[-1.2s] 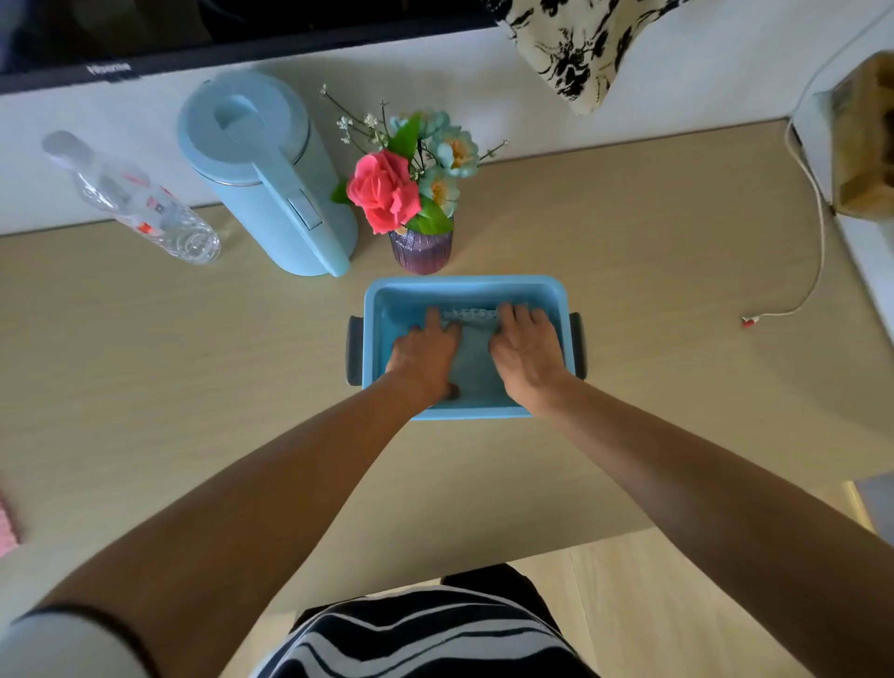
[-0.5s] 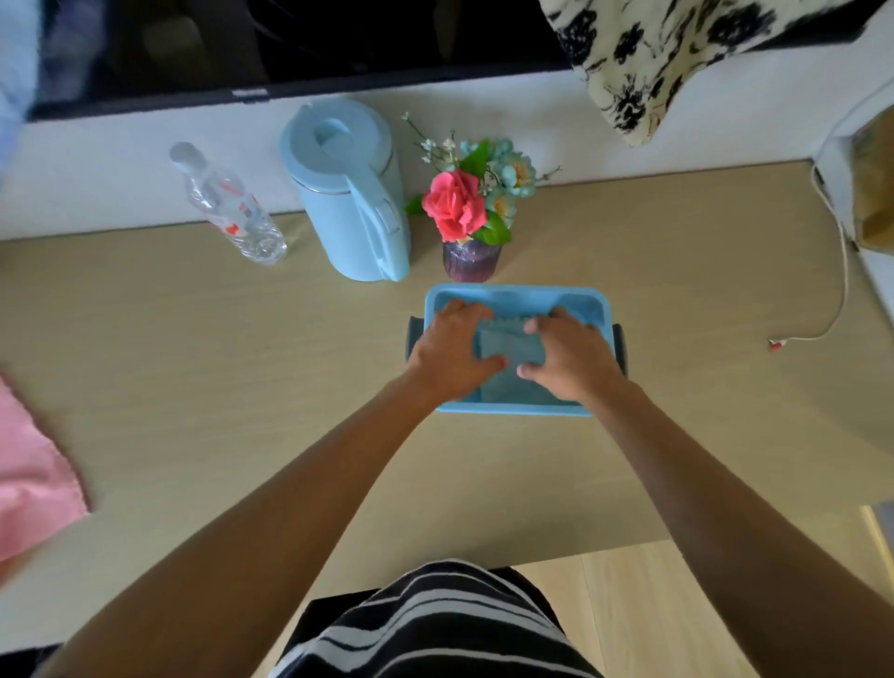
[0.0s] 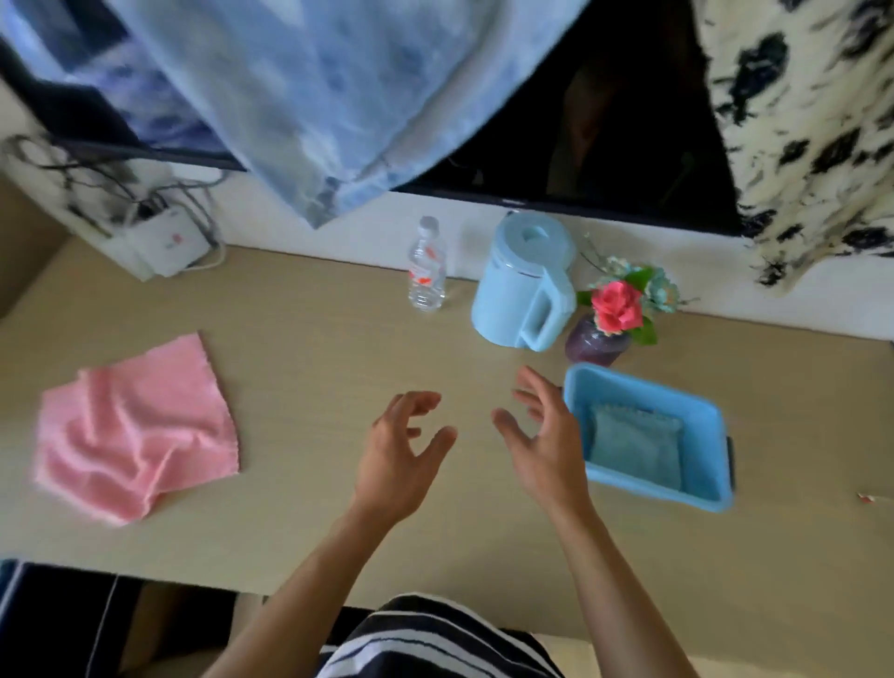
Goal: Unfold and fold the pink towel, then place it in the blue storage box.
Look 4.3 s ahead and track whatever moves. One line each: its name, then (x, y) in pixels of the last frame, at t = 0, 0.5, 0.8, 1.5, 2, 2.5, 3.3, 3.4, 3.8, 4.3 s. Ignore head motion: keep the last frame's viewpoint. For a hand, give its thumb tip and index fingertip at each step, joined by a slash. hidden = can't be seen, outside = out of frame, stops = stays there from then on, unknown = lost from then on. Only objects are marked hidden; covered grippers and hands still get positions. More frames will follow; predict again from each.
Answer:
pink towel: (137, 431) (137, 431) (167, 424) (254, 463) (347, 453) (379, 373) (377, 480) (379, 475) (380, 473) (385, 458)
left hand: (450, 427)/(440, 399) (249, 471)/(236, 449) (223, 509)/(219, 465) (234, 431)/(239, 413) (255, 383)/(257, 391) (237, 350)/(232, 354) (286, 443)/(288, 446) (290, 432)/(295, 430) (296, 418)/(302, 412) (305, 399)/(304, 382)
right hand: (493, 413)/(519, 371) (306, 437)/(323, 390) (284, 467)/(301, 417) (284, 484)/(310, 413) (339, 454)/(361, 453) (407, 399)/(420, 396) (425, 478)/(424, 475) (428, 462)/(422, 459) (434, 436)/(431, 438) (442, 438)/(449, 421)

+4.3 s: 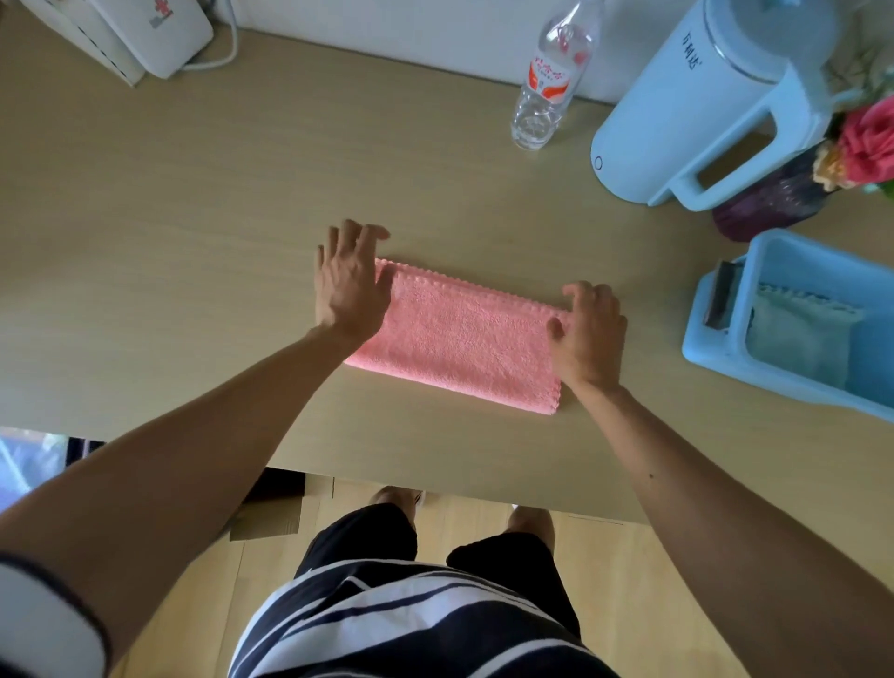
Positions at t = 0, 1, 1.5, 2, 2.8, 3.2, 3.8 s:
pink towel: (461, 335) (475, 372) (485, 365) (487, 350) (496, 343) (492, 341) (494, 350)
left hand: (387, 267)/(384, 245) (415, 448)/(435, 430) (448, 448)/(443, 417) (445, 346)/(424, 366) (470, 361)/(486, 320) (479, 377)/(479, 310) (488, 333)/(466, 316)
right hand: (555, 322)/(565, 302) (506, 470)/(484, 432) (493, 420)/(508, 438) (523, 358)/(534, 365) (525, 335)/(545, 309) (492, 369)/(521, 314) (523, 417)/(573, 368)

